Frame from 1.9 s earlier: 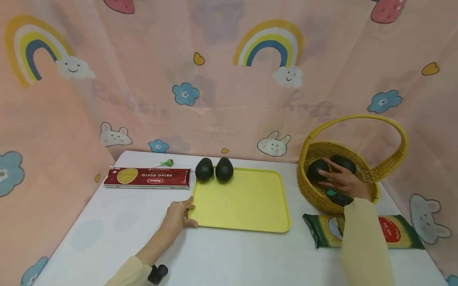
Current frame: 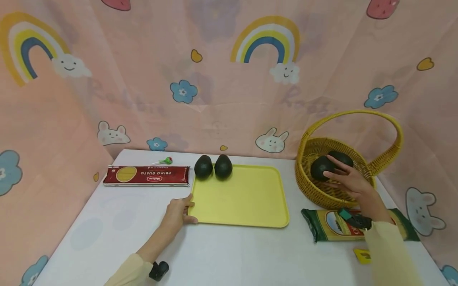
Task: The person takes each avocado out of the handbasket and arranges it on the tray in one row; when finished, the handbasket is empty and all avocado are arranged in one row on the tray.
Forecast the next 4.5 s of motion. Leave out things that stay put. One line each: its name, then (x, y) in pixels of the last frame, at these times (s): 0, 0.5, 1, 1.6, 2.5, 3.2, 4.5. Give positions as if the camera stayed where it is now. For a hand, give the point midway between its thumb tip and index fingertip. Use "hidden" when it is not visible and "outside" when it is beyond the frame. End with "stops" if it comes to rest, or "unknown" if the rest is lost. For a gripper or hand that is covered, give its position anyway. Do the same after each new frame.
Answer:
dark green avocado: (322, 168) (319, 168) (314, 168) (301, 168) (275, 173) (263, 172) (244, 168)
right hand: (332, 163) (328, 164) (324, 163) (311, 164) (284, 169) (273, 169) (252, 164)

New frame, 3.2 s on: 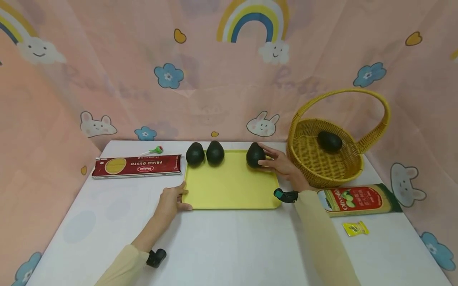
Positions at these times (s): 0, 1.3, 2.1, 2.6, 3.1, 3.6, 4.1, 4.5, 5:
dark green avocado: (255, 156) (236, 153) (237, 154) (234, 154) stops
right hand: (265, 153) (244, 149) (246, 150) (249, 150) (246, 149) (243, 150) (245, 149) (256, 147) (272, 145)

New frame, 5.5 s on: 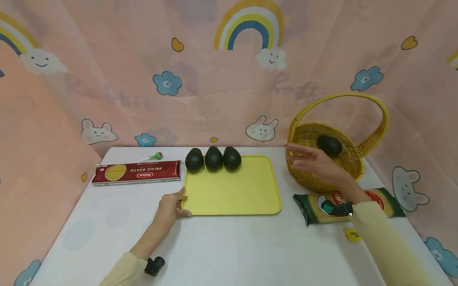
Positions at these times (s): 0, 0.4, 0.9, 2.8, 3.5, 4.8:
dark green avocado: (329, 145) (329, 145) (329, 145) hidden (301, 141) (308, 150)
right hand: (296, 155) (324, 153) (344, 145) unknown

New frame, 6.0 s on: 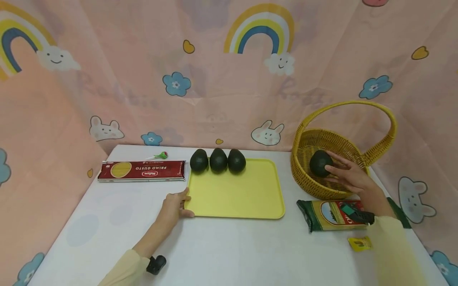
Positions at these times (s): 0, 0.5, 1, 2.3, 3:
dark green avocado: (321, 164) (320, 163) (314, 162) (269, 155) (260, 160)
right hand: (331, 159) (331, 159) (325, 158) (279, 151) (269, 155)

